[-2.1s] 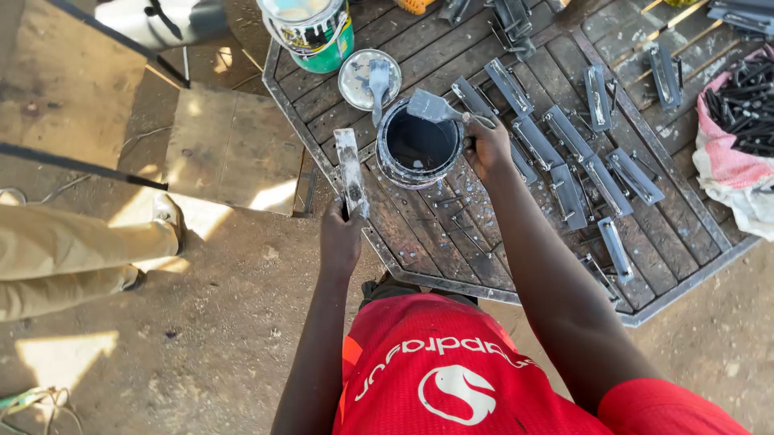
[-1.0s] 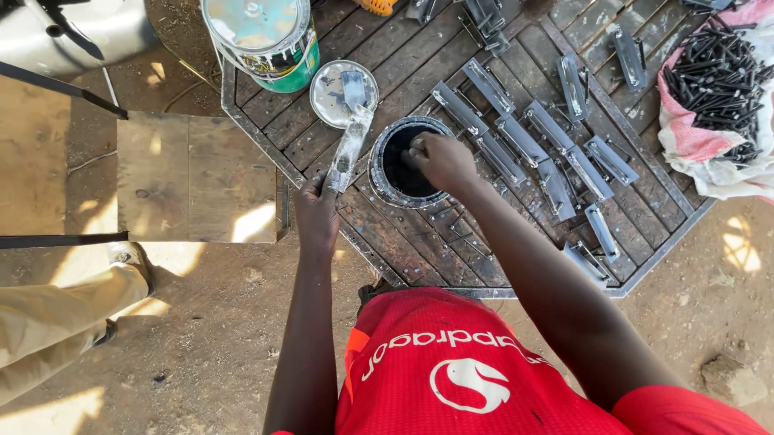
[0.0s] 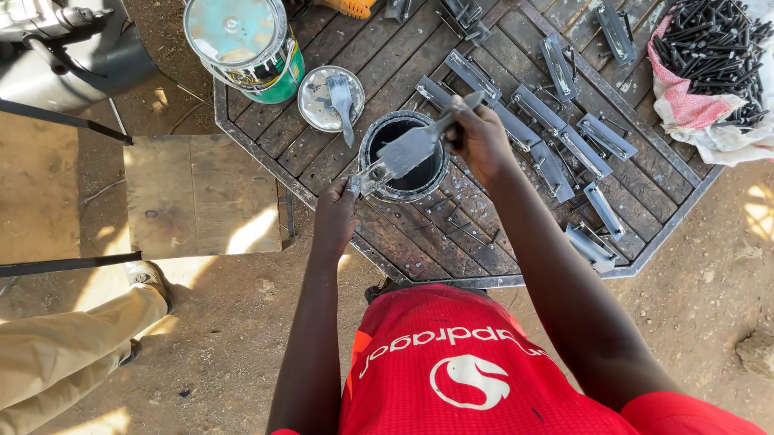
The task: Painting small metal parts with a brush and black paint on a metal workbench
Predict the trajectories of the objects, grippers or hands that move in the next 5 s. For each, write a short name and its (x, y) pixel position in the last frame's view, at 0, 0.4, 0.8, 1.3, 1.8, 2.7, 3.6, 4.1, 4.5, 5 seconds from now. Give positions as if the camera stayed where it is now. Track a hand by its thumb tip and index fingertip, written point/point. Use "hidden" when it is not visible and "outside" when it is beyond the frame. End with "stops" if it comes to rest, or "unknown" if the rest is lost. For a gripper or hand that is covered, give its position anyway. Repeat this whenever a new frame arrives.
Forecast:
metal angle bracket: (379, 173) (375, 168) (374, 171) (354, 161) (355, 158) (380, 159) (371, 163) stops
wide paintbrush coated in grey paint: (433, 132) (449, 121) (433, 129) (433, 133) (402, 154) (459, 133) (448, 122) (426, 129) (418, 136) (459, 122)
left hand: (350, 186)/(360, 196) (339, 188)/(349, 198) (343, 183)/(353, 193) (320, 183)/(332, 188) (319, 187)/(331, 189) (345, 173)/(354, 188) (335, 172)/(342, 184) (340, 172)/(348, 183) (343, 179)/(351, 188) (333, 180)/(341, 191)
right hand: (456, 102)/(452, 114) (470, 92)/(466, 105) (455, 104)/(452, 117) (431, 131)/(432, 124) (400, 161)/(401, 156) (493, 112)/(482, 125) (475, 99)/(470, 110) (447, 107)/(438, 117) (439, 108)/(430, 122) (488, 97)/(479, 108)

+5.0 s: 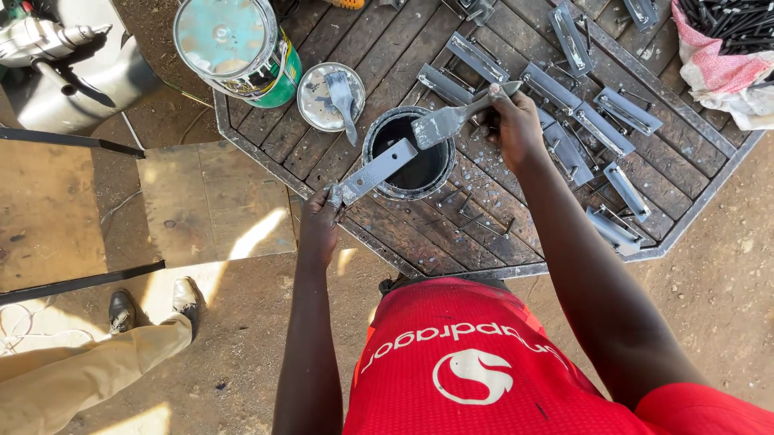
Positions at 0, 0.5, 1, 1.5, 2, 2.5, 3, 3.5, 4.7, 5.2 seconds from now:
metal angle bracket: (376, 170) (390, 170) (397, 181) (392, 161) (402, 167) (408, 157) (416, 149) (408, 175) (412, 189) (414, 183)
wide paintbrush coated in grey paint: (462, 115) (449, 143) (452, 134) (447, 151) (488, 117) (449, 174) (447, 162) (479, 122) (509, 113) (486, 124)
left hand: (336, 187)/(345, 197) (357, 190)/(356, 198) (370, 202)/(369, 212) (368, 192)/(372, 202) (369, 196)/(368, 208) (378, 189)/(379, 200) (381, 185)/(384, 196) (380, 189)/(381, 203) (379, 213)/(378, 218) (374, 207)/(375, 215)
right hand: (492, 86)/(483, 99) (477, 120)/(464, 122) (476, 110)/(471, 119) (461, 164)/(454, 148) (526, 104)/(514, 110) (479, 147)/(469, 148) (474, 140)/(469, 144) (517, 100)/(507, 105) (545, 87)/(533, 99) (508, 94)/(500, 107)

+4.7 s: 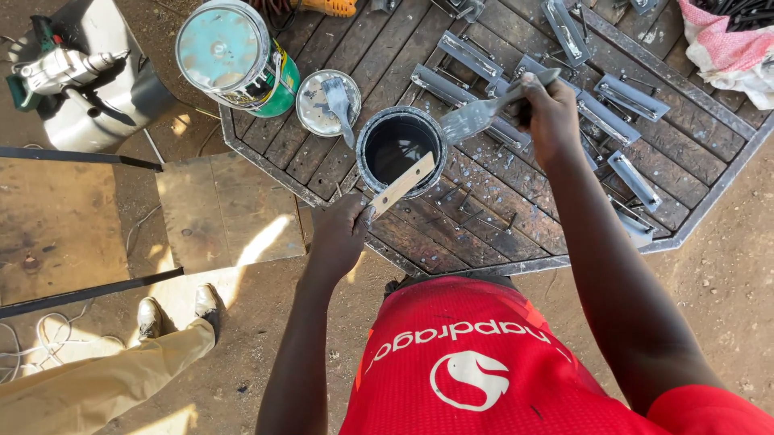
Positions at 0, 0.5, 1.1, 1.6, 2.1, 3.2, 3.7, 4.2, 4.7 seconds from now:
metal angle bracket: (400, 186) (401, 180) (388, 165) (387, 176) (385, 176) (392, 142) (379, 153) (389, 150) (385, 155)
wide paintbrush coated in grey paint: (493, 106) (471, 118) (424, 174) (501, 92) (494, 127) (453, 132) (471, 141) (433, 149) (488, 118)
left hand: (369, 211)/(369, 216) (362, 205)/(364, 213) (354, 198)/(355, 199) (352, 206)/(356, 207) (361, 192)/(356, 191) (382, 154)/(390, 174) (345, 178)/(350, 182) (352, 176)/(361, 186) (338, 181)/(347, 184)
right hand: (526, 78)/(516, 90) (490, 87)/(483, 101) (447, 150)/(440, 156) (530, 78)/(523, 83) (494, 120)/(488, 118) (390, 167)/(392, 169) (466, 124)/(462, 120) (449, 115)/(451, 131) (508, 92)/(506, 103)

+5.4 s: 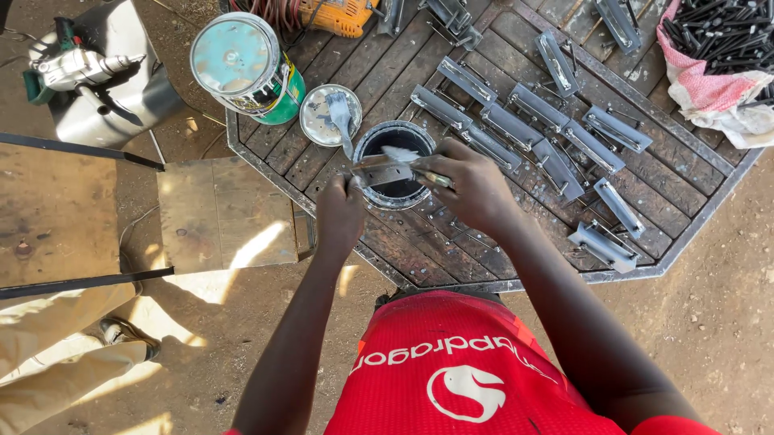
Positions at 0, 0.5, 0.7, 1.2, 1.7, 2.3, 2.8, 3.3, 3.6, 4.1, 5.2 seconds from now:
metal angle bracket: (385, 170) (336, 167) (317, 169) (346, 168) (369, 166) (368, 140) (352, 150) (335, 154) (347, 153) (375, 154) (369, 152)
wide paintbrush coated in grey paint: (417, 169) (425, 145) (393, 159) (425, 146) (386, 153) (366, 154) (415, 139) (387, 160) (404, 153) (422, 141) (416, 142)
left hand: (356, 183)/(359, 188) (307, 187)/(309, 191) (291, 189)/(290, 188) (309, 187)/(320, 197) (339, 178)/(351, 184) (325, 166)/(339, 169) (316, 174)/(325, 179) (302, 177)/(312, 182) (315, 174)/(323, 179) (341, 176)/(349, 180) (337, 177)/(341, 176)
right hand: (423, 181)/(417, 165) (432, 152)/(427, 134) (395, 166)/(394, 153) (438, 144)/(436, 139) (399, 161)/(392, 148) (382, 164)/(378, 147) (430, 148)/(421, 136) (383, 169)/(384, 157) (404, 161)/(403, 152) (441, 151)/(435, 135) (436, 150)/(428, 141)

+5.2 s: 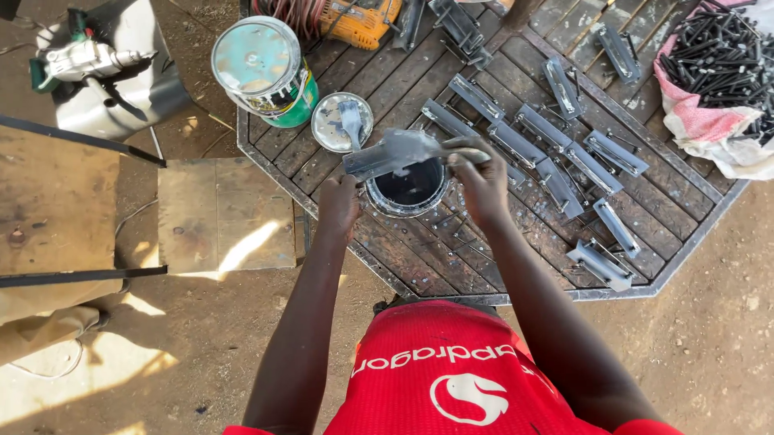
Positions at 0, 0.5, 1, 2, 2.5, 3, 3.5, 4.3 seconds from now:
metal angle bracket: (382, 160) (381, 152) (393, 155) (402, 147) (399, 153) (402, 149) (393, 143) (392, 143)
wide paintbrush coated in grey paint: (435, 150) (472, 129) (445, 146) (479, 138) (417, 151) (447, 137) (516, 118) (526, 126)
left hand: (350, 181)/(352, 181) (341, 176)/(348, 176) (364, 164)/(361, 160) (359, 169)/(367, 174) (371, 168)/(383, 172) (366, 168)/(379, 173) (347, 163)/(351, 161) (344, 160)/(353, 164)
right hand: (454, 159)/(447, 150) (490, 136)/(485, 127) (474, 133)/(465, 130) (493, 143)/(504, 131) (424, 152)/(420, 141) (455, 139)/(447, 129) (527, 118)/(520, 110) (544, 118)/(534, 123)

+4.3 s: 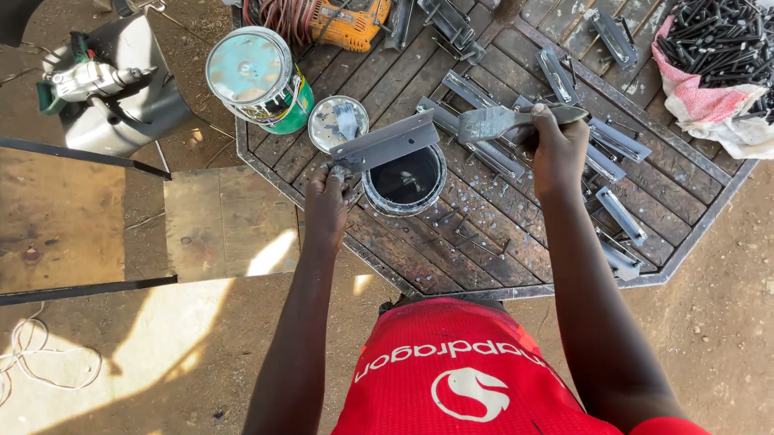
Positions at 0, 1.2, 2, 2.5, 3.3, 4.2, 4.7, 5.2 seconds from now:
metal angle bracket: (385, 144) (406, 151) (386, 177) (399, 201) (410, 244) (380, 234) (358, 204) (355, 212)
wide paintbrush coated in grey paint: (518, 118) (415, 152) (527, 116) (441, 171) (427, 194) (422, 174) (440, 150) (417, 162)
left hand: (338, 163)/(348, 167) (366, 170)/(380, 175) (338, 190)/(339, 188) (361, 212)/(367, 199) (383, 245)/(390, 242) (355, 253)/(363, 253) (309, 203)/(316, 211) (332, 247)/(335, 251)
right hand: (535, 110)/(526, 115) (418, 159)/(413, 143) (560, 116)/(545, 111) (466, 148)/(454, 155) (443, 159)/(438, 174) (433, 136)/(427, 159) (441, 159)/(437, 147) (446, 205)/(425, 177)

